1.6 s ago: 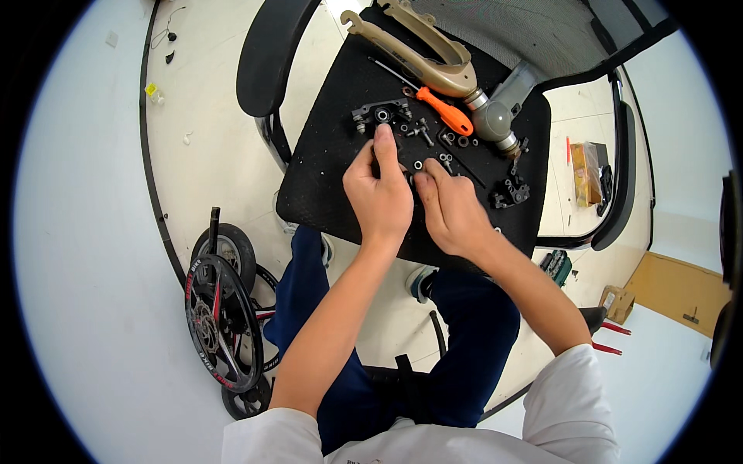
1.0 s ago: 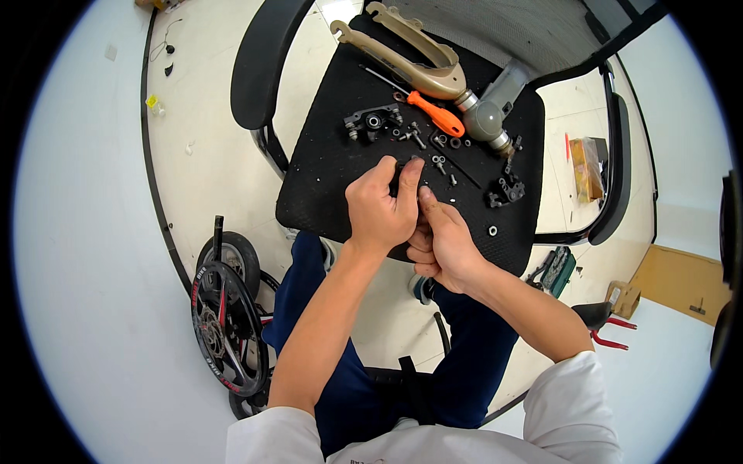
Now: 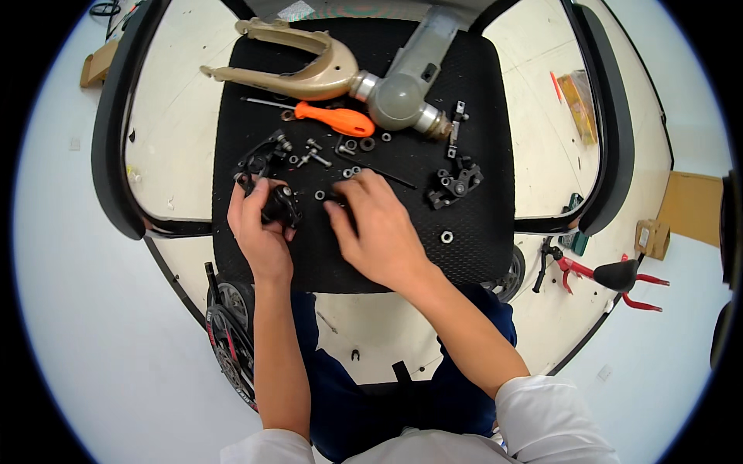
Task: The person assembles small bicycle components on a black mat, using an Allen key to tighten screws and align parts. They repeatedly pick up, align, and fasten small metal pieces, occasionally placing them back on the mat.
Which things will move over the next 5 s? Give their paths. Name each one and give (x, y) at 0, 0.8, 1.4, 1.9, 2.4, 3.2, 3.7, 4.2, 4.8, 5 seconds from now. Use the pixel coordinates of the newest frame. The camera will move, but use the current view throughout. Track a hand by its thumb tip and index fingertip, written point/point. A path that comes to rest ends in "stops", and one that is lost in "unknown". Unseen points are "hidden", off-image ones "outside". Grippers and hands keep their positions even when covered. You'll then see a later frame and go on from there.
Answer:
black brake caliper: (280, 205) (336, 180) (352, 158) (265, 192) (283, 203) (319, 186) (321, 185) hidden hidden hidden
black caliper mounting bracket: (456, 129) (456, 129) (452, 130) (466, 119) (399, 164) (335, 192) (343, 187) (323, 181) (316, 178) (318, 174)
silver bracket bolt: (463, 117) (463, 117) (461, 119) hidden hidden (331, 163) (335, 155) (330, 162) (324, 172) (324, 172)
black Allen key: (336, 197) (369, 199) (369, 199) (369, 199) (369, 199) hidden hidden hidden hidden hidden
left hand: (258, 179)/(276, 178) (343, 158)/(340, 156) (359, 166)/(352, 146) (269, 184)/(270, 174) (294, 204)/(278, 195) (327, 189)/(322, 178) (329, 192)/(320, 180) (331, 194)/(321, 179) (325, 192)/(324, 183) (323, 192)/(318, 181)
right hand: (339, 204)/(344, 194) (453, 201)/(476, 161) (457, 125)/(469, 124) (481, 105)/(480, 100) (401, 131)/(403, 124) (333, 171)/(343, 161) (337, 163)/(346, 157) (333, 171)/(339, 161) (331, 175)/(333, 161) (334, 178)/(334, 167)

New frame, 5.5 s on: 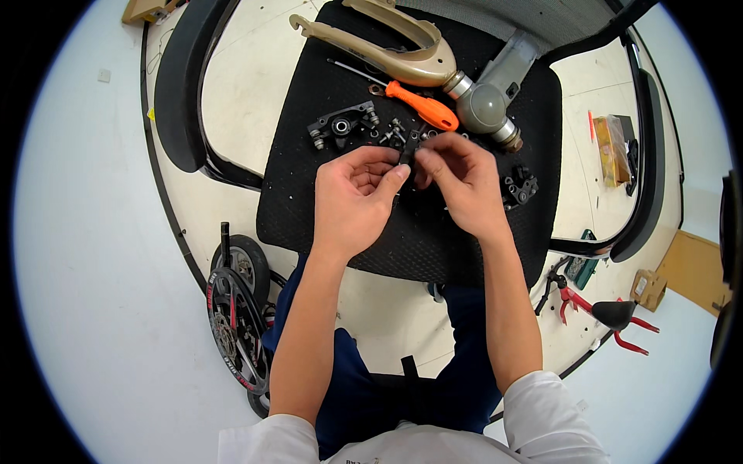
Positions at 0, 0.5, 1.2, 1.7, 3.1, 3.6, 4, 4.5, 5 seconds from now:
black caliper mounting bracket: (409, 152) (408, 149) (437, 159) (430, 153) (427, 151) (423, 146) (423, 144) (420, 149) (411, 154)
silver bracket bolt: (419, 151) (419, 150) hidden hidden (439, 156) (438, 153) (436, 151) (433, 155) (427, 152)
right hand: (419, 158)/(418, 156) (434, 139)/(428, 140) (441, 143)/(432, 166) (446, 133)/(444, 181) (444, 144)/(430, 161) (457, 139)/(436, 156) (434, 157)/(446, 154) (434, 154)/(425, 159) (447, 140)/(428, 155)

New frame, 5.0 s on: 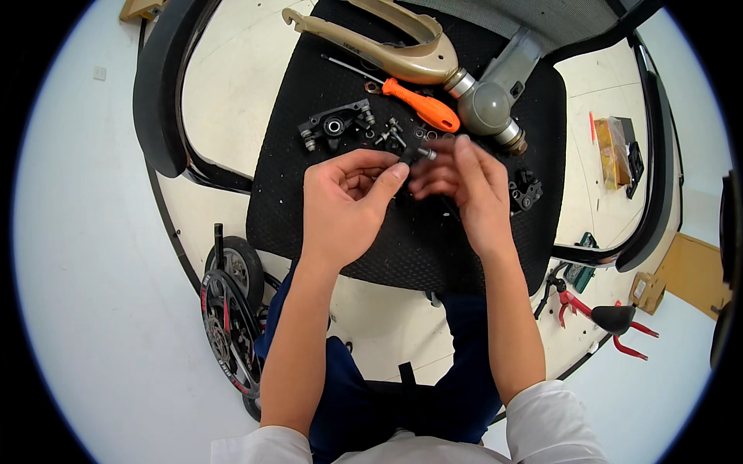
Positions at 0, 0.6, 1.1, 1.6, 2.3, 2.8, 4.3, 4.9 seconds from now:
black brake caliper: (385, 188) (385, 188) (385, 188) (385, 188) (385, 188) (388, 178) (378, 138) (382, 168)
black caliper mounting bracket: (410, 154) (417, 153) (415, 151) (416, 153) (348, 168) hidden (382, 151) (379, 158)
silver bracket bolt: (427, 153) (428, 158) (428, 156) (430, 156) (448, 147) (443, 166) hidden hidden
left hand: (402, 172)/(398, 163) (406, 173)/(401, 166) (405, 171)/(401, 164) (405, 174)/(400, 166) (339, 185)/(333, 183) (397, 178)/(370, 160) (382, 158)/(384, 150) (377, 166)/(376, 165)
right hand: (449, 140)/(428, 156) (435, 159)/(432, 152) (440, 149)/(426, 165) (441, 144)/(425, 157) (446, 154)/(450, 145) (446, 176)/(449, 161) (409, 162)/(404, 146) (406, 173)/(405, 156)

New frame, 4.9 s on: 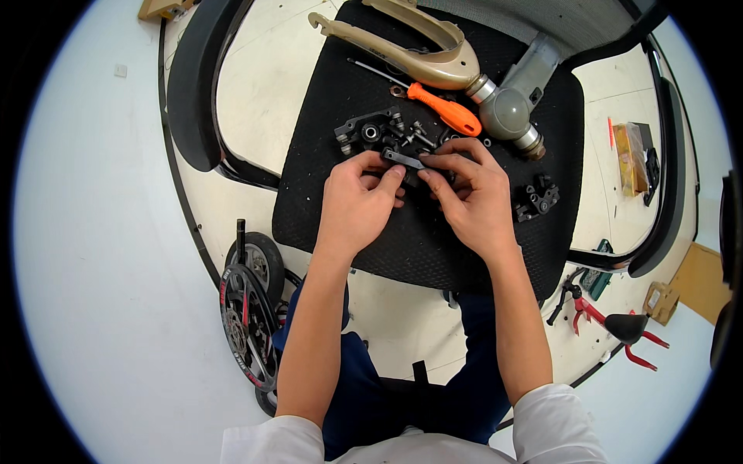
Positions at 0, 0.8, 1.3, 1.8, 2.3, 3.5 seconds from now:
black brake caliper: (406, 169) (421, 148) (431, 138) (420, 140) (416, 147) (407, 147)
black caliper mounting bracket: (403, 160) (419, 152) (425, 153) (415, 154) (414, 165) (409, 166)
left hand: (401, 168)/(399, 167) (383, 141)/(389, 145) (386, 155)/(386, 128) (382, 153)/(386, 130) (382, 154)/(385, 135) (374, 151)/(379, 158)
right hand: (429, 175)/(428, 159) (454, 156)/(452, 135) (470, 167)/(473, 139) (461, 168)/(460, 146) (459, 171)/(455, 155) (447, 168)/(450, 148)

